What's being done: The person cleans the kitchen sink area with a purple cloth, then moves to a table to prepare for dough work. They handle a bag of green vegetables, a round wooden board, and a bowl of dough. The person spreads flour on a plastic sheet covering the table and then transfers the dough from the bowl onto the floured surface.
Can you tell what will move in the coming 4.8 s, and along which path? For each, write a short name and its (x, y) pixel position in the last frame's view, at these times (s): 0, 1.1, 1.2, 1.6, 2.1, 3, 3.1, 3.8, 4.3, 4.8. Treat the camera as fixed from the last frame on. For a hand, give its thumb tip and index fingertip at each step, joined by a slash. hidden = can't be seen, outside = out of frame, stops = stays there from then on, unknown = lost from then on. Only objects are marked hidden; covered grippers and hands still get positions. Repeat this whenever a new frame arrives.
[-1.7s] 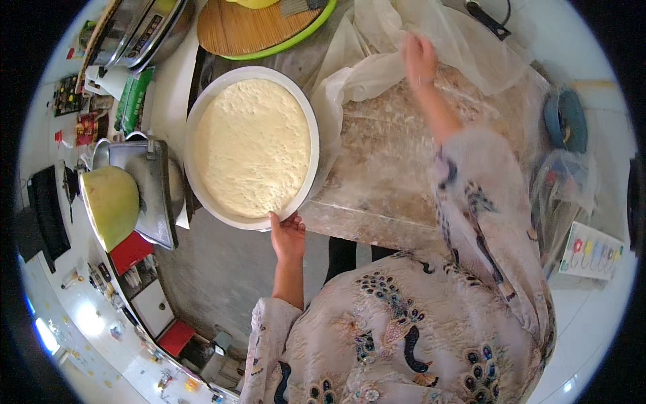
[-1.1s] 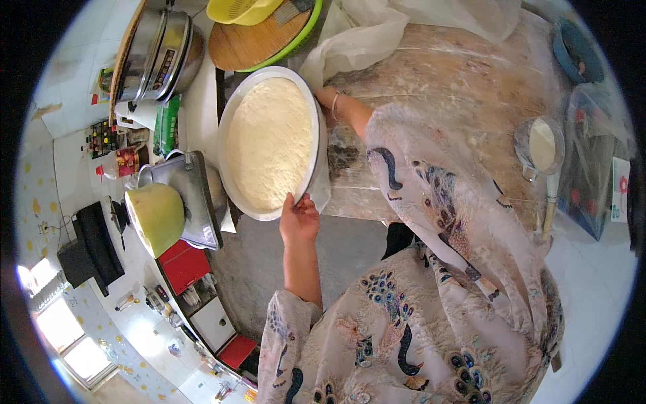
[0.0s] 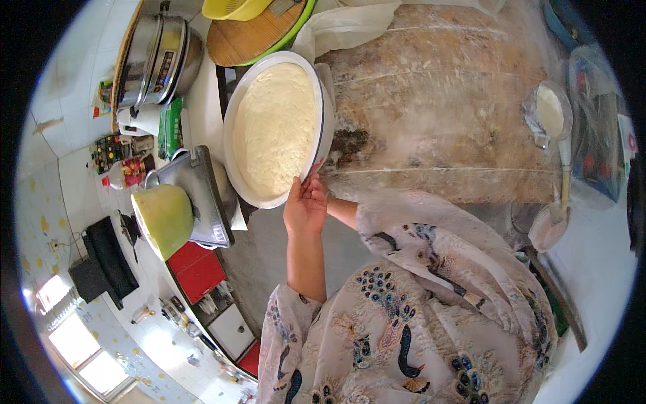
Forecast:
translucent plastic sheet: (348, 22) outside outside outside outside outside stops
metal cup of flour: (549, 111) (549, 111) (549, 111) (549, 111) (549, 111) (549, 111) (549, 111) (513, 116) (512, 119) (478, 142)
white-bristled brush with wooden handle: (565, 170) (565, 170) (565, 170) (565, 170) (565, 170) (565, 170) (565, 170) (565, 153) (563, 169) (550, 90)
left hand: (295, 178)/(310, 170) (334, 190)/(355, 183) (358, 149)/(377, 141) (383, 31)/(377, 12) (336, 13)/(318, 19) (375, 13)/outside (401, 33)/(388, 19) (497, 164)/(486, 139) (495, 145)/(493, 158) (446, 177)/(453, 192)
right hand: (300, 187)/(302, 171) (366, 29)/(368, 35) (413, 14)/(412, 17) (436, 6)/outside outside (533, 129)/(532, 128) (561, 158)/(561, 158) (560, 178)/(563, 180) (553, 202)/(564, 186) (547, 121)/(552, 108)

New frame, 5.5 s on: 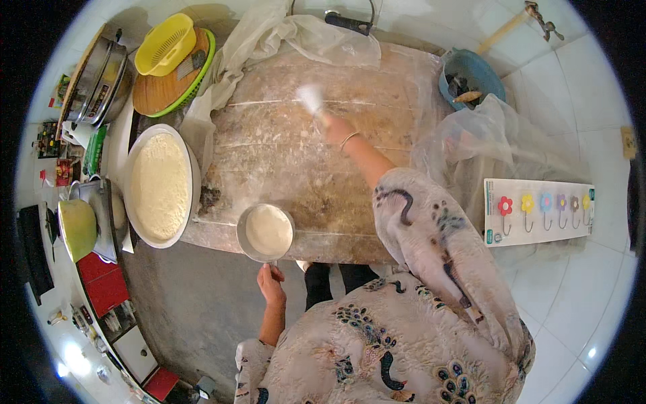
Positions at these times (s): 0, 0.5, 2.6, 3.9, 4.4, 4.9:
metal cup of flour: (265, 232) (254, 247) (228, 349) (244, 351) (256, 341) (247, 345)
white-bristled brush with wooden handle: (319, 109) (273, 136) (260, 225) (329, 274) (327, 322) (297, 309)
left hand: (264, 264)/(273, 274) (257, 277)/(268, 286) (245, 347)/(252, 350) (253, 353)/(261, 357) (261, 346)/(269, 350) (254, 346)/(262, 351)
right hand: (326, 128)/(325, 126) (303, 125)/(297, 120) (303, 220)/(302, 217) (357, 282)/(355, 269) (353, 308)/(351, 297) (326, 296)/(321, 285)

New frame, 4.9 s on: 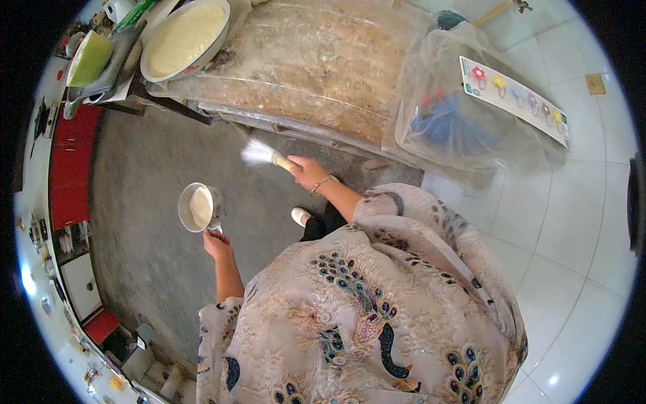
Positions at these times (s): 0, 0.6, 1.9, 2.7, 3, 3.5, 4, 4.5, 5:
metal cup of flour: (200, 207) (186, 196) (189, 143) (177, 207) (191, 140) (286, 32) outside outside outside
white-bristled brush with wooden handle: (273, 158) (330, 75) (219, 101) (337, 86) (298, 83) (402, 16) (415, 18) stops
left hand: (205, 229)/(212, 235) (192, 227)/(200, 233) (202, 194)/(211, 197) (192, 230)/(201, 236) (193, 177)/(203, 186) (251, 86)/(255, 100) (330, 35)/(330, 45) (376, 39)/(373, 43) (369, 10)/(385, 23)
right hand: (306, 158)/(302, 150) (352, 95)/(350, 90) (245, 95)/(239, 93) (333, 115)/(338, 109) (320, 109)/(320, 109) (403, 33)/(409, 32) (395, 38)/(401, 35) (398, 55)/(398, 56) outside

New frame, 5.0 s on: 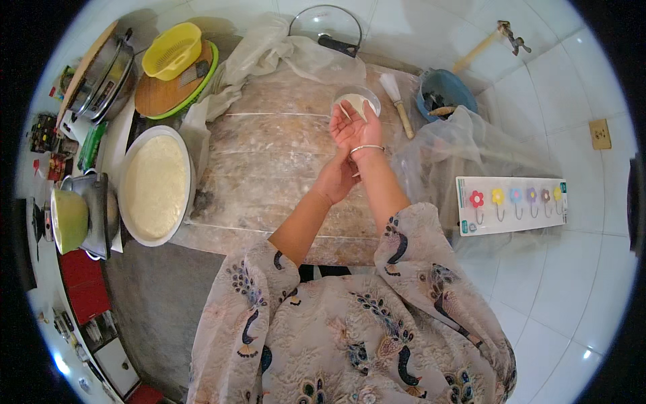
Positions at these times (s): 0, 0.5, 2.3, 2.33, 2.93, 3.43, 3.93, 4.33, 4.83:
left hand: (345, 141)/(367, 144) (346, 157)/(363, 158) (277, 146)/(262, 149) (279, 151)/(266, 153) (270, 204)/(272, 205) (277, 211)/(279, 211) (262, 225)/(266, 224) (249, 244)/(252, 243) (177, 250)/(182, 248)
right hand: (367, 102)/(346, 104) (349, 98)/(332, 102) (353, 59)/(359, 58) (358, 71)/(362, 68) (359, 111)/(357, 105) (322, 141)/(322, 139) (335, 152)/(341, 140) (278, 161)/(273, 141) (293, 199)/(290, 181)

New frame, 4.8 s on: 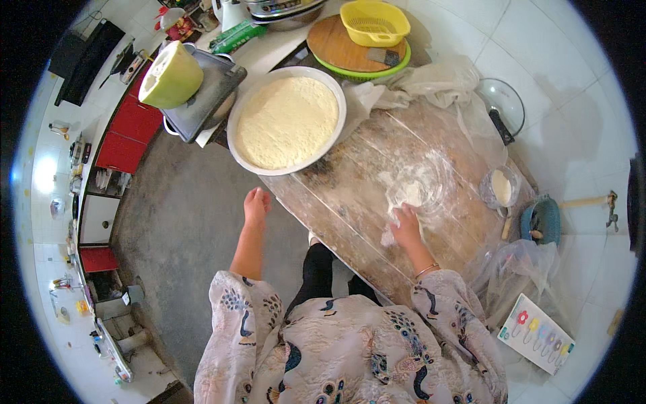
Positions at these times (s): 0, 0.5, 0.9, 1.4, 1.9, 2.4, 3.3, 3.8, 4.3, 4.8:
white enamel basin: (287, 120) (291, 123) (286, 127) (343, 171) (337, 154) (326, 153) stops
risen dough: (287, 122) (290, 124) (286, 129) (341, 172) (335, 155) (326, 155) stops
left hand: (261, 187)/(265, 188) (240, 138)/(238, 146) (240, 141)/(240, 139) (285, 153)/(282, 155) (276, 140)/(274, 144) (270, 166)/(266, 164) (273, 136)/(266, 137) stops
right hand: (394, 222)/(401, 206) (347, 119)/(362, 119) (346, 119)/(356, 123) (404, 198)/(407, 210) (455, 169)/(456, 173) (486, 194)/(492, 187) (473, 217)/(474, 213) (434, 228)/(447, 220) (381, 239)/(388, 218) (377, 186)/(387, 167)

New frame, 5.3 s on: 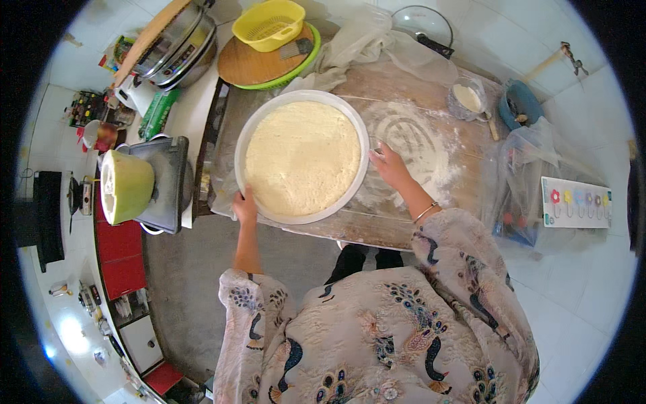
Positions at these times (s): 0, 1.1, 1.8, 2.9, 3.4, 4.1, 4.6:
white enamel basin: (302, 157) (359, 124) (418, 120) (433, 118) (429, 120) (419, 123) (423, 133)
risen dough: (302, 159) (359, 126) (421, 124) (399, 133) (386, 133) (373, 132) (420, 143)
left hand: (248, 185)/(246, 190) (356, 93)/(341, 93) (414, 85)/(408, 59) (423, 83)/(419, 60) (426, 86)/(424, 64) (410, 91)/(413, 66) (447, 102)/(446, 80)
right hand: (372, 157)/(381, 144) (363, 177)/(362, 189) (406, 161)/(407, 160) (398, 87)/(394, 64) (411, 158)/(408, 140) (399, 159)/(393, 147) (379, 177)/(384, 147)

